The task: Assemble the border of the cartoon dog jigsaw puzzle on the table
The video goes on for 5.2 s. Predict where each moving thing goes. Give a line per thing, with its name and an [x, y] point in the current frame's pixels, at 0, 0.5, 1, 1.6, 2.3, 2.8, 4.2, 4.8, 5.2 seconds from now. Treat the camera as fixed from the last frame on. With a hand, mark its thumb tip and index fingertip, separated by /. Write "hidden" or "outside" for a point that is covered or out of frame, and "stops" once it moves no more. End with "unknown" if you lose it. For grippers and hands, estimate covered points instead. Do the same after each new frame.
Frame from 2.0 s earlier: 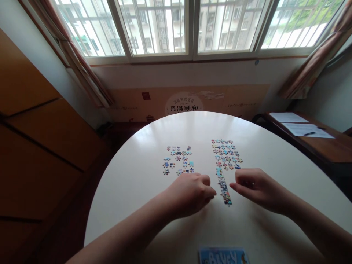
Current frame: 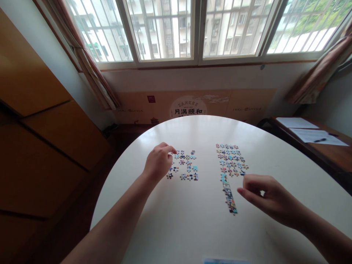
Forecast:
pink multicolored jigsaw edge piece: [178, 152] [178, 152] [178, 152] [178, 152] [178, 152] [178, 152] [156, 161] [157, 160] [200, 176]
left hand: [167, 154]/[176, 155] [164, 153]/[174, 155] [162, 155]/[175, 155] [193, 174]/[196, 171] [163, 151]/[169, 149] [170, 152]/[175, 148] [149, 157]/[157, 152] [155, 162]/[157, 161] [197, 172]/[201, 172]

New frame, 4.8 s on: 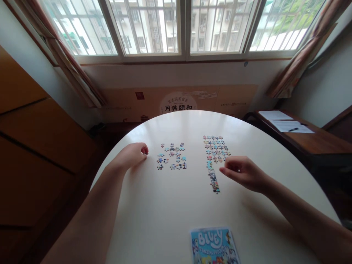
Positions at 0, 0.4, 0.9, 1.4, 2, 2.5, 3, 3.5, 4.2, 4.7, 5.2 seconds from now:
pink multicolored jigsaw edge piece: [146, 154] [185, 163] [220, 198] [222, 195] [221, 190] stops
left hand: [145, 157]/[147, 156] [183, 161]/[188, 161] [213, 198]/[221, 196] [216, 195]/[223, 198] [218, 190]/[221, 192] [213, 187]/[217, 189] [212, 190]/[217, 193] [209, 191]/[211, 195] [206, 190]/[217, 197] [210, 190]/[218, 195] [211, 190]/[219, 197]
right hand: [220, 169]/[235, 176] [222, 168]/[238, 173] [227, 180]/[242, 181] [229, 198]/[242, 197] [224, 190]/[237, 192] [222, 189]/[234, 192] [222, 190]/[234, 192] [222, 191]/[232, 192] [222, 188]/[234, 191] [222, 190]/[233, 193] [223, 191]/[235, 193]

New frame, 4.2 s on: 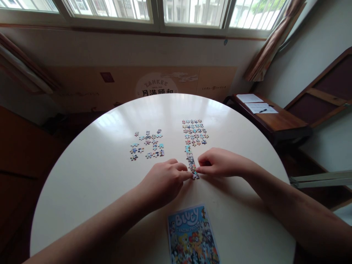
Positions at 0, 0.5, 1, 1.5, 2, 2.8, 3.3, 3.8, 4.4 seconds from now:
left hand: [182, 176]/[194, 180] [186, 175]/[194, 179] [187, 176]/[195, 181] [181, 171]/[192, 175] [106, 133]/[114, 137] [120, 134]/[130, 137] [143, 143]/[145, 143] [145, 144]/[146, 145] [142, 145]/[142, 146]
right hand: [198, 171]/[210, 173] [198, 173]/[208, 174] [199, 174]/[210, 174] [196, 169]/[210, 172] [195, 150]/[212, 159] [195, 150]/[210, 161] [196, 148]/[210, 160] stops

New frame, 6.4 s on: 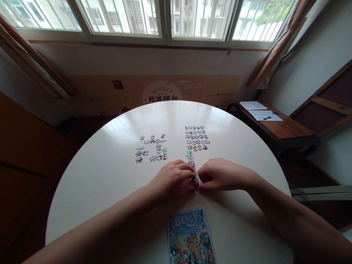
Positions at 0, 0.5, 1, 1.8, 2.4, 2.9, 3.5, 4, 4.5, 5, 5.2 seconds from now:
left hand: [195, 186]/[197, 183] [194, 186]/[199, 185] [196, 187]/[200, 186] [191, 186]/[200, 183] [190, 186]/[198, 189] [192, 186]/[200, 188] [180, 176]/[189, 182] [188, 182]/[196, 186] [188, 181]/[196, 185] [161, 151]/[168, 156] [133, 140]/[140, 144]
right hand: [203, 188]/[210, 187] [200, 186]/[206, 187] [198, 185]/[205, 187] [202, 182]/[210, 183] [199, 191]/[208, 187] [199, 187]/[207, 186] [201, 185]/[209, 183] [202, 188]/[211, 185] [202, 186]/[212, 184] [197, 169]/[207, 168] [197, 165]/[209, 167]

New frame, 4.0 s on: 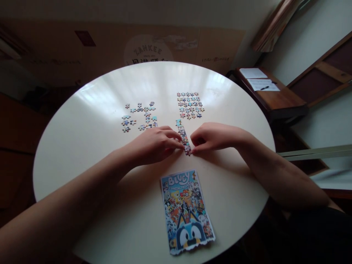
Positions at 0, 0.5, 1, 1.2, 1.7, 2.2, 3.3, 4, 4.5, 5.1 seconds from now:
dark blue jigsaw border piece: [152, 103] [152, 103] [152, 103] [152, 103] [152, 103] [152, 103] [152, 103] [152, 103] [151, 102] [170, 113]
left hand: [178, 148]/[187, 152] [178, 148]/[186, 151] [143, 115]/[153, 121] [104, 100]/[115, 106] [106, 106]/[114, 108] [104, 106]/[117, 110] [114, 104]/[120, 96] [148, 99]/[146, 98] [154, 104]/[145, 97] [172, 112]/[172, 113]
right hand: [192, 153]/[202, 150] [192, 151]/[202, 149] [187, 135]/[198, 134] [187, 131]/[200, 132] [188, 133]/[199, 133] [191, 126]/[208, 128] [191, 124]/[209, 127] [199, 111]/[214, 118] [200, 108]/[216, 115] [197, 114]/[214, 117]

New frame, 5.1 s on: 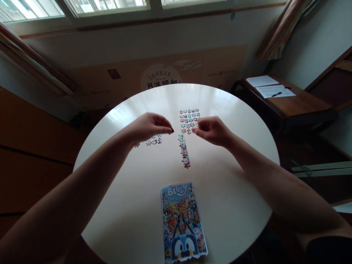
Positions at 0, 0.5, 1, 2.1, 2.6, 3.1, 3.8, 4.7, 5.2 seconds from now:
dark blue jigsaw border piece: [171, 131] [186, 168] [189, 169] [188, 169] [188, 170] [188, 170] [188, 169] [185, 171] [185, 173]
left hand: [173, 131]/[173, 131] [186, 167]/[188, 168] [187, 167]/[189, 168] [184, 166]/[187, 165] [183, 163]/[185, 164] [181, 168]/[192, 171] [181, 170]/[192, 172] [120, 139]/[127, 144] [122, 132]/[130, 131]
right hand: [194, 131]/[208, 133] [191, 158]/[195, 156] [191, 164]/[195, 164] [190, 165]/[194, 164] [190, 162]/[195, 164] [191, 144]/[203, 145] [190, 145]/[201, 145] [189, 169]/[198, 163] [183, 155]/[198, 153]

